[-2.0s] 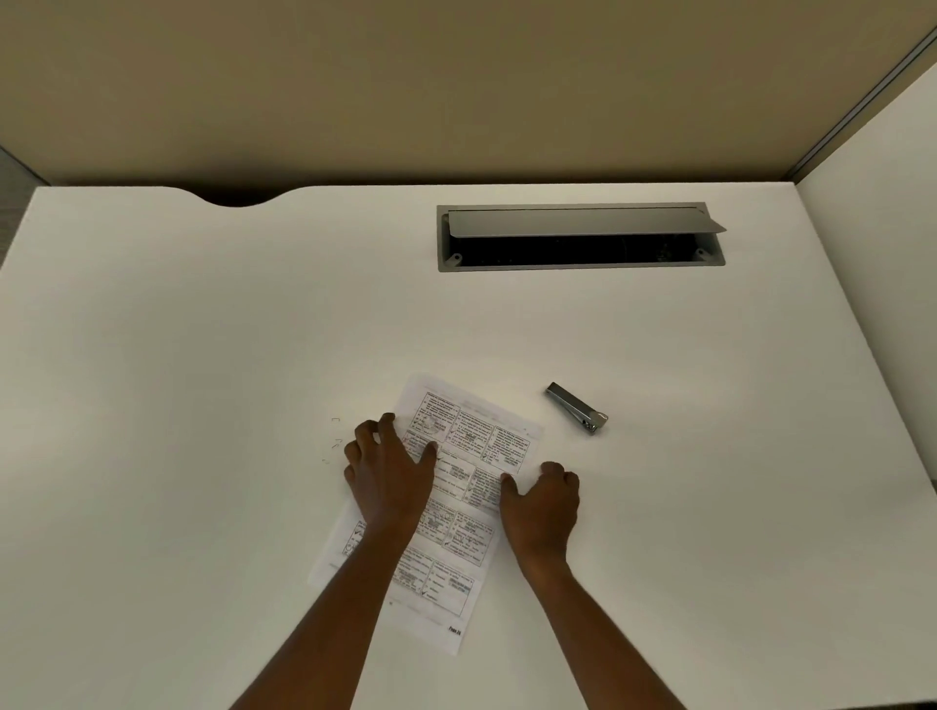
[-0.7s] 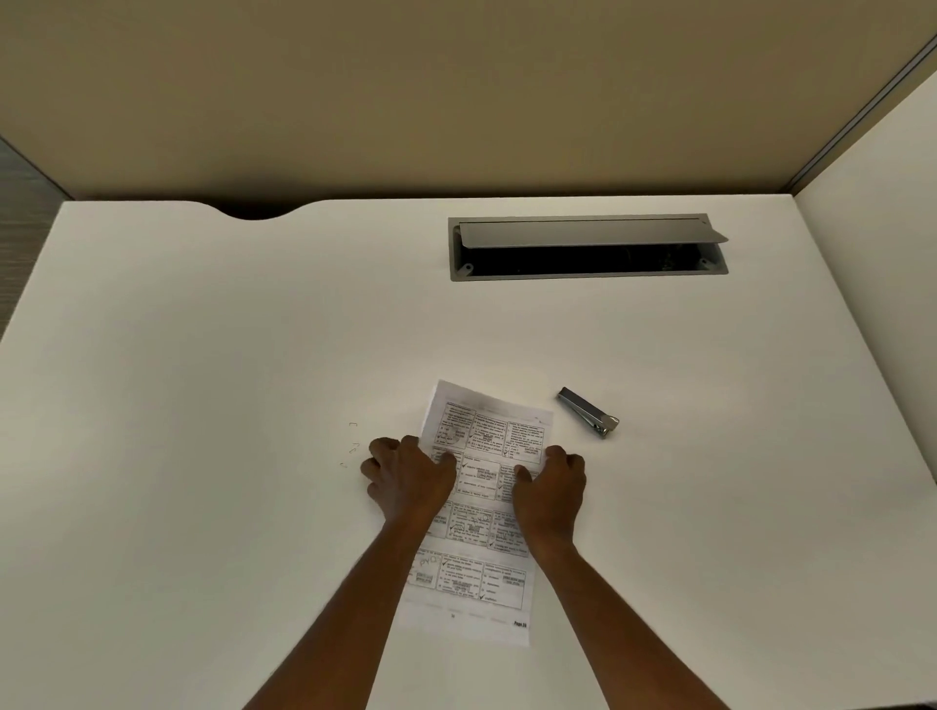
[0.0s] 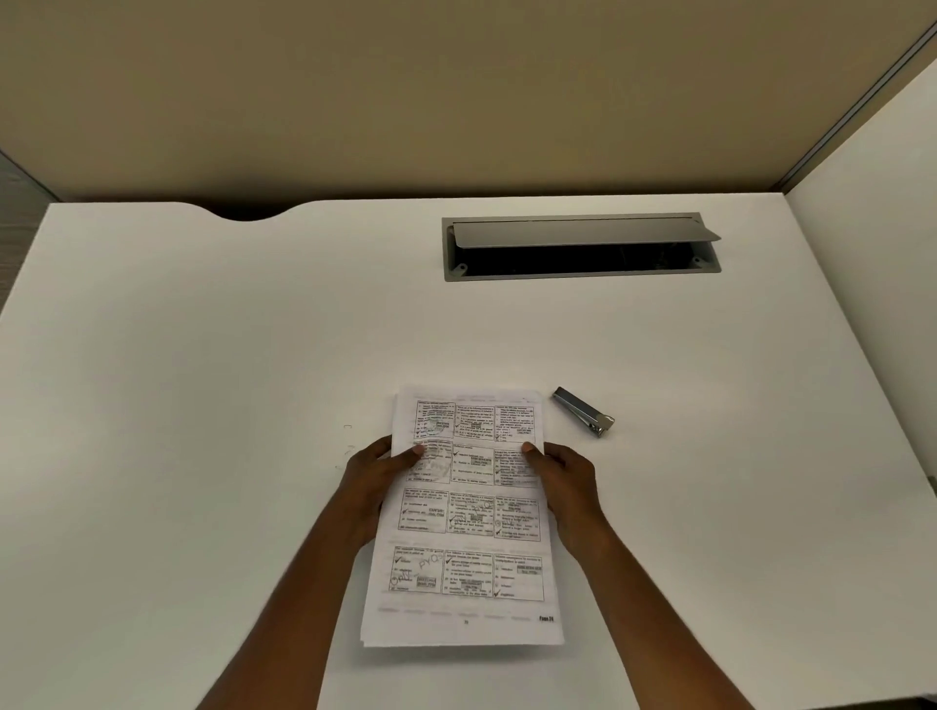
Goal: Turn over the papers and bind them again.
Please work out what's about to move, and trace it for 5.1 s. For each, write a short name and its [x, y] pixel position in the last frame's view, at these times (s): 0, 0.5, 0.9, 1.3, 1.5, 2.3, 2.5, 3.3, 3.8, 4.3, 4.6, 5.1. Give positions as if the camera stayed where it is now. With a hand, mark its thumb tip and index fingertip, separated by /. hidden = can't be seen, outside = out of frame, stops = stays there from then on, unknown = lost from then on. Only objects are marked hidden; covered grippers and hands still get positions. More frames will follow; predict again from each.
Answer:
printed paper sheets: [466, 512] [504, 471] [488, 478] [495, 417] [481, 439] [500, 496] stops
silver metal stapler: [583, 413] [583, 413] [583, 413] [583, 413] [583, 413] [583, 413] [578, 411] [494, 398] [440, 421] [437, 420] [439, 422] [450, 414]
left hand: [427, 451]/[420, 441] [530, 388]/[487, 370] [482, 371]/[494, 381] [428, 360]/[441, 351] [390, 359]/[404, 357] [442, 478]/[402, 459] [438, 471]/[397, 438] [452, 461]/[417, 408] [450, 462]/[404, 410] [451, 461]/[407, 408] [450, 462]/[405, 409] [453, 460]/[399, 408]
right hand: [525, 447]/[524, 453] [541, 409]/[534, 401] [509, 429]/[511, 396] [568, 406]/[548, 387] [568, 420]/[554, 395] [545, 463]/[559, 456] [571, 439]/[591, 416] [502, 405]/[498, 392] [449, 421]/[443, 416] [441, 424]/[439, 416] [439, 425]/[431, 417] [445, 415]/[441, 415]

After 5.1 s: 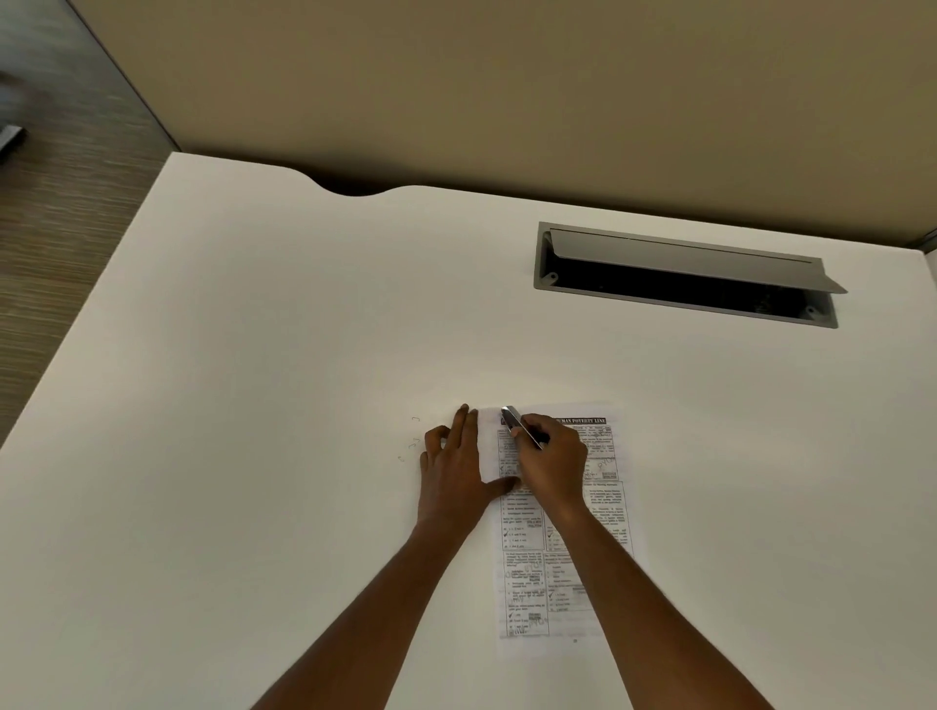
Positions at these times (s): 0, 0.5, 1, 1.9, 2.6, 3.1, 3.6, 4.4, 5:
printed paper sheets: [556, 524] [557, 523] [559, 523] [567, 514] [560, 520] [570, 517] [579, 515] stops
left hand: [518, 476]/[469, 410] [498, 429]/[459, 407] [497, 410]/[501, 424] [496, 410]/[499, 419] [497, 415]/[497, 418] [494, 422]/[495, 433] [493, 425]/[498, 433] [492, 421]/[498, 426] [495, 423]/[501, 424]

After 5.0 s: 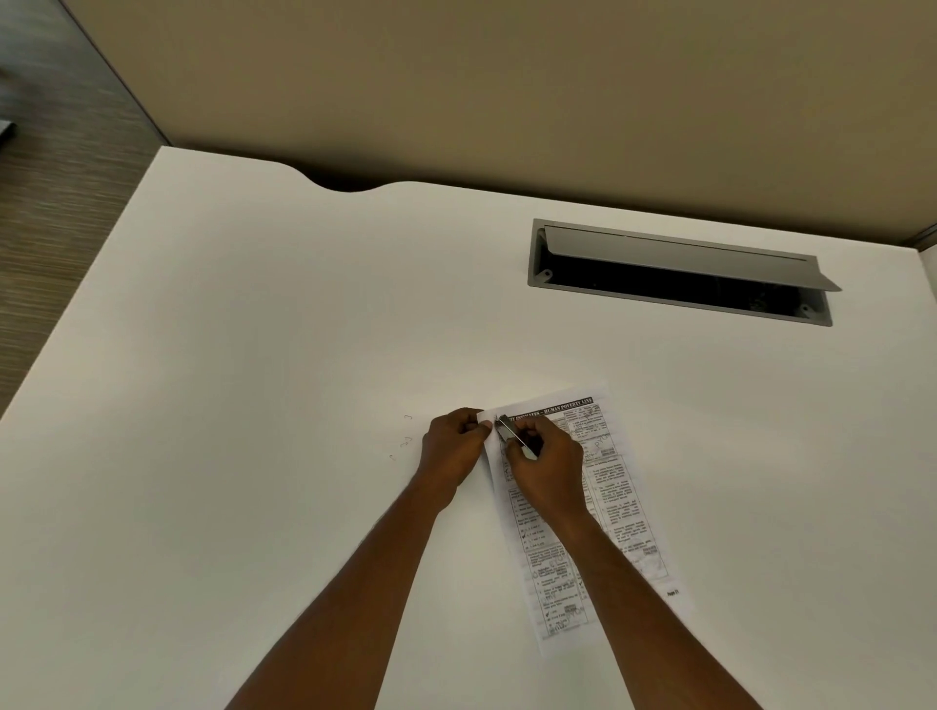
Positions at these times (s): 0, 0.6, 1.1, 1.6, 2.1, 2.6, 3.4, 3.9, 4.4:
silver metal stapler: [517, 435] [520, 432] [521, 429] [534, 424] [521, 425] [523, 438] [519, 416] [512, 418] [506, 415]
right hand: [511, 440]/[509, 430] [519, 433]/[514, 416] [515, 426]/[510, 420] [527, 428]/[529, 417] [501, 420]/[513, 421] [500, 429]/[510, 428] [493, 417]/[503, 422] [496, 419]/[512, 420] [492, 425]/[507, 420]

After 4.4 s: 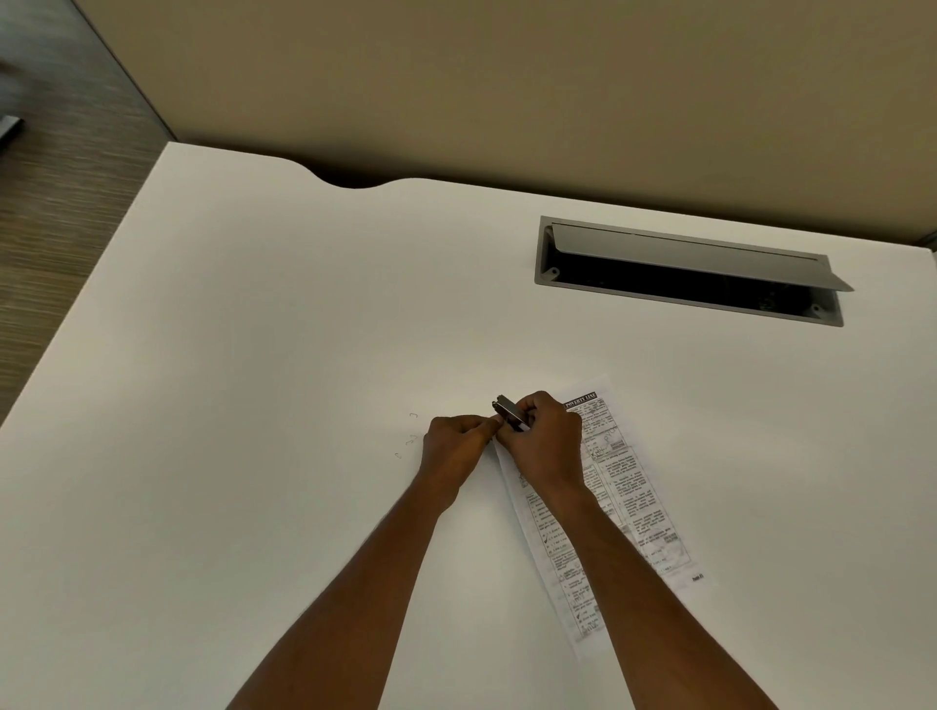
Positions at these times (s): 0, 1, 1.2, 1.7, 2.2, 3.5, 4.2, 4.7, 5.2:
printed paper sheets: [593, 508] [576, 525] [573, 524] [585, 522] [592, 520] [584, 518] [583, 520] [585, 516] [585, 512]
silver metal stapler: [512, 414] [511, 418] [507, 417] [524, 404] [496, 387] [691, 460] [700, 484] [700, 485] [706, 495]
left hand: [497, 416]/[502, 433] [500, 419]/[496, 445] [498, 417]/[484, 440] [499, 420]/[504, 430] [491, 436]/[497, 439] [502, 428]/[502, 431] [502, 453]/[491, 446] [505, 438]/[496, 431] [532, 475]/[518, 422]
right hand: [498, 424]/[513, 419] [510, 426]/[514, 411] [504, 432]/[513, 404] [505, 415]/[522, 399] [488, 399]/[496, 384] [683, 454]/[684, 466] [697, 483]/[697, 486] [696, 489]/[710, 479] [624, 516]/[646, 499]

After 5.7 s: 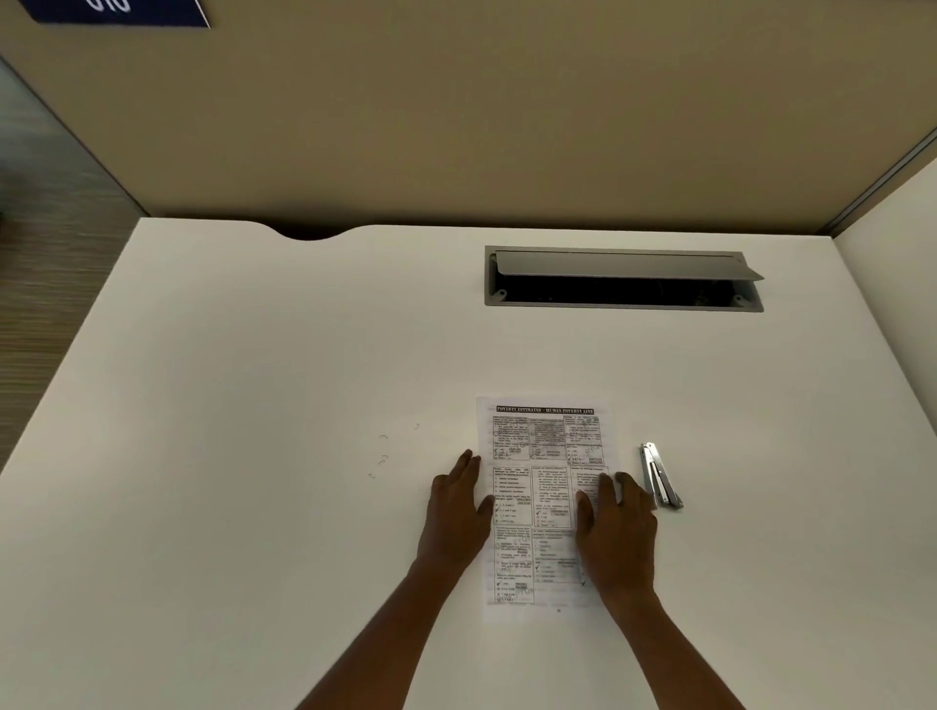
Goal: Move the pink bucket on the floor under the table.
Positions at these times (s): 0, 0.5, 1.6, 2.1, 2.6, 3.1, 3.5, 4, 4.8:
small loose staples: [384, 457] hidden hidden [369, 451] [365, 442] [349, 450] stops
left hand: [491, 494]/[471, 450] [353, 462]/[328, 423] [297, 478]/[283, 440] [295, 477]/[282, 439] [293, 477]/[283, 439] [294, 477]/[283, 440] [294, 476]/[283, 438] [213, 499]/[199, 463] [91, 511]/[101, 462]
right hand: [587, 502]/[606, 489] [445, 457]/[477, 410] [348, 487]/[375, 428] [322, 496]/[395, 462] [374, 456]/[415, 412] [350, 474]/[375, 421] [326, 495]/[372, 442] [343, 503]/[385, 448] [348, 501]/[384, 454]

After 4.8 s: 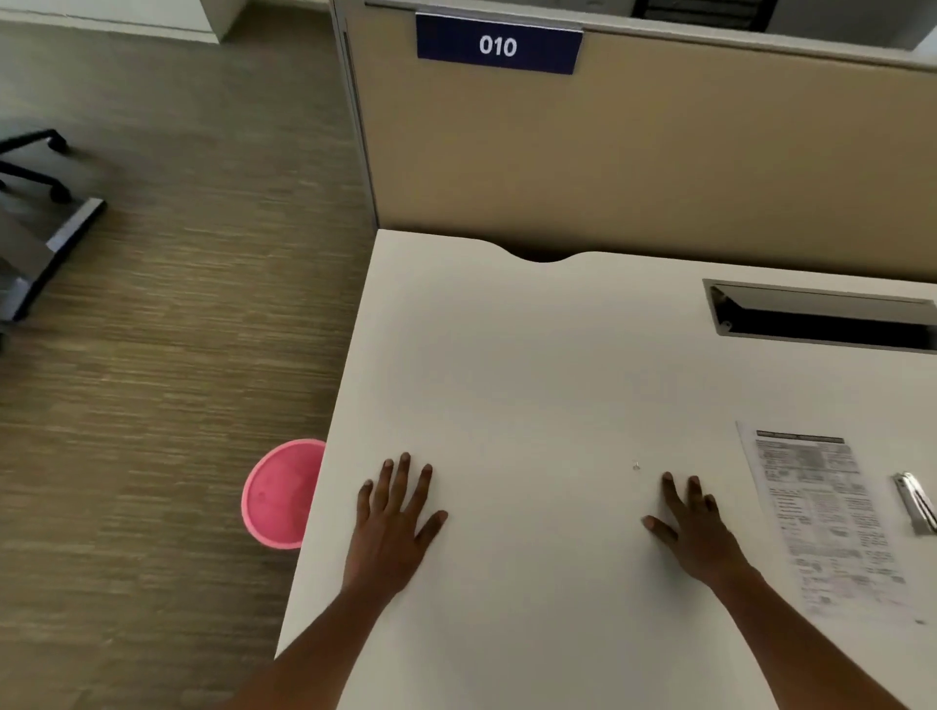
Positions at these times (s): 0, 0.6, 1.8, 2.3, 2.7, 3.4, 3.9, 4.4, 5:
pink plastic bucket: [290, 493] [290, 493] [290, 493] [290, 493] [290, 493] [290, 493] [271, 484] [302, 491] [269, 470]
small loose staples: [637, 468] [637, 468] [461, 449] hidden hidden [376, 436] hidden hidden hidden
left hand: [439, 512]/[422, 466] [439, 518]/[425, 469] [438, 516]/[423, 470] [432, 520]/[422, 470] [436, 515]/[421, 468] [201, 421]/[211, 417] [213, 490]/[219, 490] [252, 500]/[249, 491] [220, 489]/[221, 476]
right hand: [647, 517]/[670, 474] [623, 502]/[674, 477] [455, 488]/[501, 453] [427, 468]/[477, 436] [439, 473]/[466, 431] [248, 392]/[246, 403] [318, 449]/[326, 466] [342, 483]/[344, 482] [314, 460]/[308, 461]

